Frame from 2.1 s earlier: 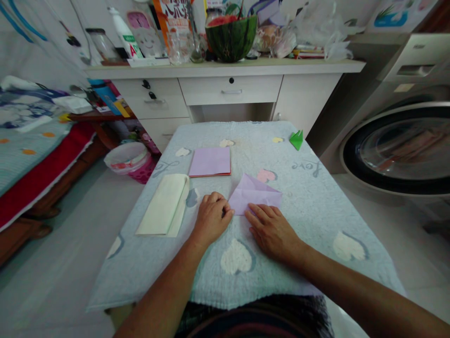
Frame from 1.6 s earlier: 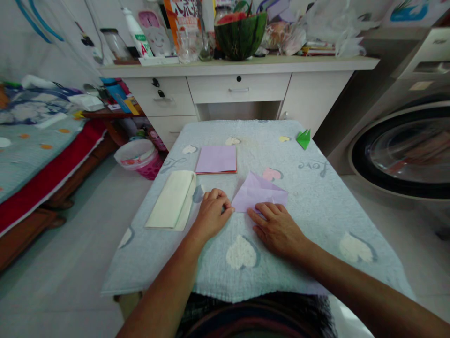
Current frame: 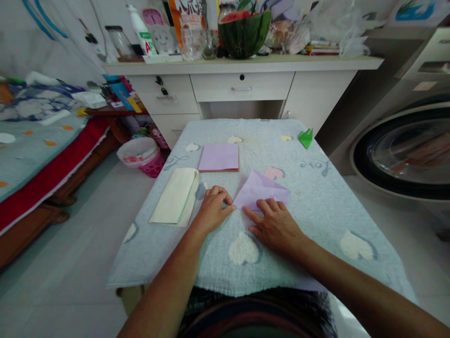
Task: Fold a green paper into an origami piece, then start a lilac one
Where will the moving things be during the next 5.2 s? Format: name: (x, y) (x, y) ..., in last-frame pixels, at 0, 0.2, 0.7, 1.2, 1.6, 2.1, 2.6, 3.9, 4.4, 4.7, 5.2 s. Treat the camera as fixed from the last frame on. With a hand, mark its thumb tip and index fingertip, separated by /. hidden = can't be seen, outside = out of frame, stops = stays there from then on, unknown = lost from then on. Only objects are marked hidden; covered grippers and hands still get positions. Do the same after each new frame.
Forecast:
right hand: (250, 227)/(244, 209) (250, 227)/(245, 209) (249, 228)/(245, 209) (247, 230)/(242, 210) (244, 231)/(240, 210) (243, 231)/(238, 210) (243, 232)/(239, 209) (243, 232)/(238, 209) (250, 210)/(245, 204) (249, 205)/(248, 202) (250, 204)/(249, 202)

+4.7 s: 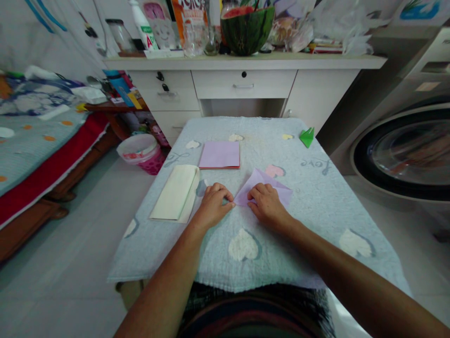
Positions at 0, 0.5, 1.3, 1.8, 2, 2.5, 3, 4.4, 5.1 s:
left hand: (233, 204)/(232, 202) (233, 203)/(232, 203) (228, 203)/(232, 202) (234, 197)/(233, 200) (236, 201)/(232, 200) (232, 201)/(232, 199) (231, 201)/(232, 200) (259, 225)/(262, 211) (255, 225)/(258, 214)
right hand: (249, 202)/(248, 199) (250, 202)/(249, 200) (250, 201)/(250, 201) (250, 201)/(250, 201) (250, 202)/(250, 201) (250, 202)/(248, 198) (245, 210)/(234, 205) (273, 223)/(259, 212) (268, 225)/(257, 209)

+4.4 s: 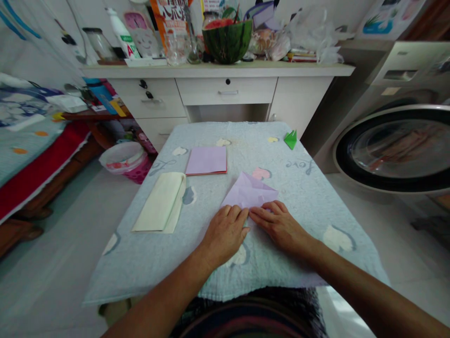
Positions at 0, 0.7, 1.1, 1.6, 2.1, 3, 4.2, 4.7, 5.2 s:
left hand: (247, 229)/(250, 214) (243, 229)/(246, 217) (241, 227)/(242, 219) (240, 227)/(242, 221) (248, 215)/(251, 194) (236, 192)/(238, 183) (230, 188)/(221, 174) (229, 188)/(224, 176) (226, 185)/(220, 177)
right hand: (260, 225)/(247, 216) (256, 227)/(244, 213) (253, 232)/(248, 214) (281, 234)/(273, 219) (272, 200)/(267, 202) (265, 187)/(260, 172) (263, 196)/(261, 191) (266, 190)/(265, 188) (261, 194)/(261, 181)

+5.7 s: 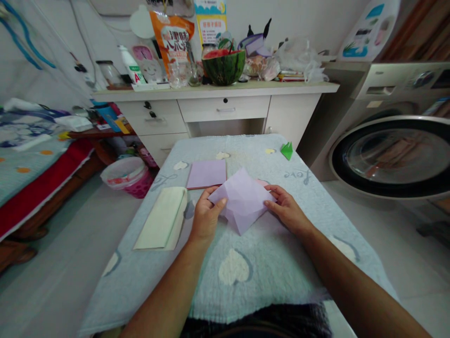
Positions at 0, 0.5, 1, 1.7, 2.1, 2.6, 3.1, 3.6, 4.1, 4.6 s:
lilac origami paper sheet: (243, 199) (245, 192) (247, 201) (250, 204) (250, 203) (250, 206) (253, 209) (250, 218) (246, 207) (245, 206)
left hand: (227, 199)/(220, 190) (224, 199)/(219, 195) (224, 204)/(222, 205) (224, 211)/(233, 206) (229, 212)/(234, 202) (223, 204)/(226, 196) (222, 209)/(235, 197) (237, 233)/(247, 220) (237, 217)/(240, 218) (235, 218)/(239, 216)
right hand: (265, 202)/(265, 193) (275, 194)/(278, 194) (276, 196)/(279, 194) (269, 197)/(270, 191) (268, 198)/(267, 190) (273, 196)/(273, 196) (271, 203)/(264, 199) (260, 224)/(251, 214) (261, 210)/(263, 218) (261, 210)/(256, 208)

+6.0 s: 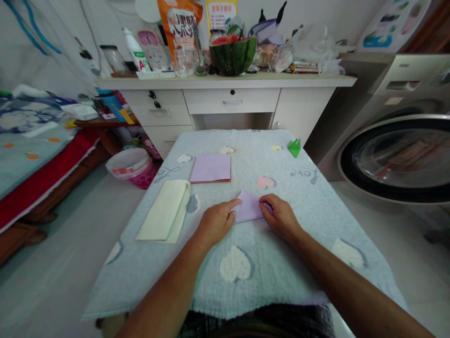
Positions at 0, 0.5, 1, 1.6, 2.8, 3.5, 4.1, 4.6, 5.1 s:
left hand: (234, 213)/(241, 201) (232, 213)/(240, 205) (232, 213)/(239, 204) (233, 217)/(241, 208) (253, 224)/(250, 208) (252, 223)/(250, 209) (252, 222)/(253, 207) (253, 223)/(253, 207) (238, 214)/(240, 207)
right hand: (262, 206)/(259, 205) (259, 207)/(257, 205) (260, 208)/(257, 205) (263, 210)/(258, 207) (262, 210)/(257, 207) (264, 208)/(259, 207) (267, 207)/(263, 208) (263, 214)/(251, 210) (253, 218)/(249, 215)

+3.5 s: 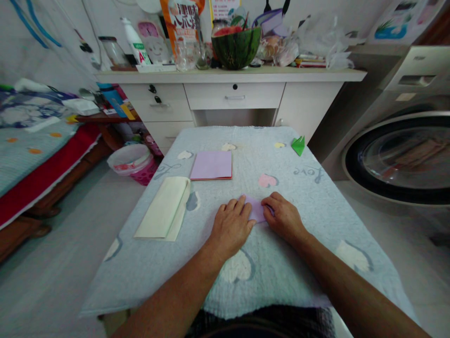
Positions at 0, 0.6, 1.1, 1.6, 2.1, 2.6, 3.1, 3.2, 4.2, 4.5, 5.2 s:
lilac origami paper sheet: (255, 210) (256, 211) (255, 212) (247, 212) (242, 212) stops
left hand: (254, 222)/(251, 208) (253, 222)/(255, 206) (254, 222)/(254, 206) (238, 213)/(241, 206) (234, 211)/(230, 210) (235, 213)/(230, 210) (236, 213)/(233, 210) (236, 213)/(233, 209) (247, 242)/(247, 232) (234, 253)/(235, 232) (243, 252)/(240, 230)
right hand: (266, 207)/(261, 206) (268, 207)/(265, 207) (265, 213)/(252, 209) (254, 217)/(250, 214) (252, 219)/(244, 210) (246, 224)/(240, 206) (244, 225)/(240, 205) (243, 225)/(240, 205) (253, 217)/(243, 203) (247, 220)/(244, 203) (242, 223)/(244, 202)

